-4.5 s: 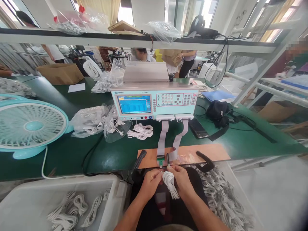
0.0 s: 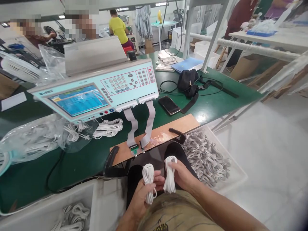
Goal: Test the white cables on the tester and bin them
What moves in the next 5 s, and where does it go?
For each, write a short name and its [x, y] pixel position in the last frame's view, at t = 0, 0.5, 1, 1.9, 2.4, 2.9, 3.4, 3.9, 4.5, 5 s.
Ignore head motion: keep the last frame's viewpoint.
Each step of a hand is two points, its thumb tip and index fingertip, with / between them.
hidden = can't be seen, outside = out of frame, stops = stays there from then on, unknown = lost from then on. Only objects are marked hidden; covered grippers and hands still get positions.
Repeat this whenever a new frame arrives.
coiled white cable: [170, 174] [166, 173] [153, 187] [142, 168] [144, 168] [144, 168] [143, 168] [143, 169] [180, 167] hidden
coiled white cable: [149, 182] [156, 187] [138, 181] [128, 169] [126, 166] [128, 165] [127, 165] [127, 163] [152, 177] [164, 175]
left hand: [156, 185]/[158, 175] [164, 191]/[162, 186] [147, 175]/[147, 177] [138, 163]/[139, 162] [136, 161]/[137, 167] [136, 160]/[137, 164] [135, 159]/[137, 160] [135, 156]/[137, 157] [160, 172]/[157, 169] [170, 177]/[169, 169]
right hand: [167, 165]/[167, 164] [164, 157]/[160, 160] [157, 181]/[147, 178] [143, 158]/[147, 161] [140, 157]/[146, 159] [140, 157]/[146, 160] [137, 156]/[139, 159] [138, 157]/[140, 159] [178, 154]/[179, 159] [167, 171]/[164, 165]

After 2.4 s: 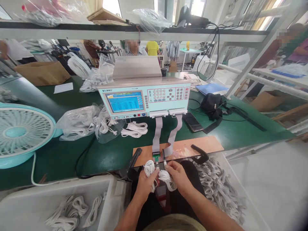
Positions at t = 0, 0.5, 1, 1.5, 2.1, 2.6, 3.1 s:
coiled white cable: [167, 179] [167, 179] [166, 178] [165, 179] [199, 189] hidden hidden
coiled white cable: [150, 171] [150, 170] [150, 170] [150, 168] [170, 191] [186, 193] [169, 187]
left hand: [160, 169]/[159, 175] [159, 167]/[158, 172] [159, 166]/[158, 168] [159, 164]/[159, 164] [180, 188]/[175, 184] [193, 197]/[190, 188] [170, 187]/[164, 172]
right hand: [165, 166]/[169, 170] [165, 166]/[168, 171] [164, 164]/[163, 168] [165, 165]/[163, 168] [198, 175]/[198, 180] [190, 189]/[187, 182] [174, 186]/[169, 184]

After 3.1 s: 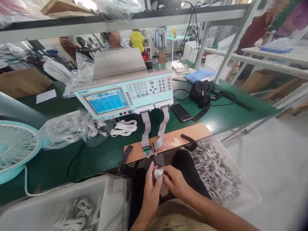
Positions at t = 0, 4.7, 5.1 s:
left hand: [160, 177]/[155, 164] outside [72, 227]/[75, 210]

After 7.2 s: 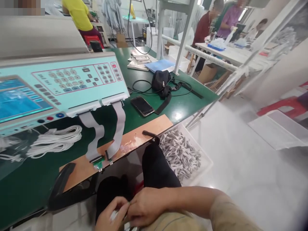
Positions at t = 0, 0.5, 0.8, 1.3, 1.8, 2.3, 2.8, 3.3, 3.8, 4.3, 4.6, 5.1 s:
coiled white cable: [129, 224] [131, 217] [116, 190] [114, 186] [108, 186] [107, 184] [110, 186] [125, 186] hidden hidden hidden hidden
coiled white cable: [116, 228] [117, 221] [110, 211] [101, 213] [99, 209] [100, 205] [99, 209] [114, 207] [131, 197] [121, 187] [113, 184] [112, 184]
left hand: [128, 204]/[127, 210] [132, 210]/[131, 214] [113, 179]/[114, 179] [111, 179]/[113, 183] [103, 176]/[107, 178] [100, 175]/[107, 179] [98, 171]/[102, 179] [115, 176]/[120, 176] [127, 172]/[130, 174] [119, 184]/[120, 180] [105, 180]/[110, 177] [105, 177]/[112, 174]
right hand: [132, 230]/[131, 223] [133, 201]/[132, 202] [117, 173]/[120, 177] [108, 171]/[115, 173] [101, 172]/[112, 174] [101, 172]/[108, 173] [103, 172]/[109, 174] [117, 171]/[123, 176] [148, 175]/[145, 176] [123, 170]/[125, 175] [107, 171]/[114, 174] [104, 172]/[110, 175]

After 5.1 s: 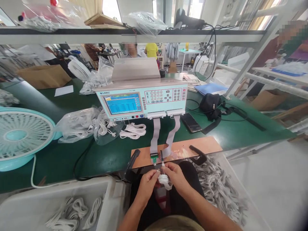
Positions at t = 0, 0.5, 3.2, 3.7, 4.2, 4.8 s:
coiled white cable: [165, 181] [162, 179] [161, 179] [164, 180] [187, 194] hidden
coiled white cable: hidden hidden [72, 213] [156, 186] [171, 204] [175, 197]
coiled white cable: hidden hidden outside [148, 200] [163, 212] [165, 219]
left hand: [161, 172]/[163, 172] [157, 168]/[158, 174] [67, 200]/[69, 196] [157, 168]/[157, 169] [168, 183]/[167, 182] [174, 192]/[171, 179]
right hand: [162, 166]/[163, 172] [162, 166]/[160, 169] [161, 166]/[161, 171] [162, 165]/[164, 171] [186, 178]/[188, 184] [177, 194]/[175, 193]

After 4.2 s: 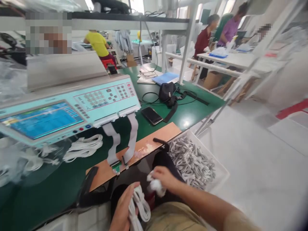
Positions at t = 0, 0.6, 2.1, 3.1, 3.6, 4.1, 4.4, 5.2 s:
coiled white cable: [142, 203] [144, 196] [127, 186] [130, 185] [129, 186] [128, 188] [127, 189] hidden
coiled white cable: [134, 217] [136, 223] [115, 215] [120, 202] [123, 201] [120, 200] [120, 202] [145, 202]
left hand: [135, 185]/[137, 184] [141, 191]/[140, 179] [121, 186]/[124, 179] [118, 177]/[123, 182] [119, 177]/[123, 183] [117, 174]/[122, 179] [116, 174]/[121, 178] [138, 175]/[141, 182]
right hand: [153, 171]/[156, 175] [146, 191]/[144, 191] [125, 173]/[128, 176] [120, 173]/[124, 175] [120, 174]/[123, 176] [120, 174]/[123, 177] [121, 174]/[124, 176] [181, 149]/[182, 148]

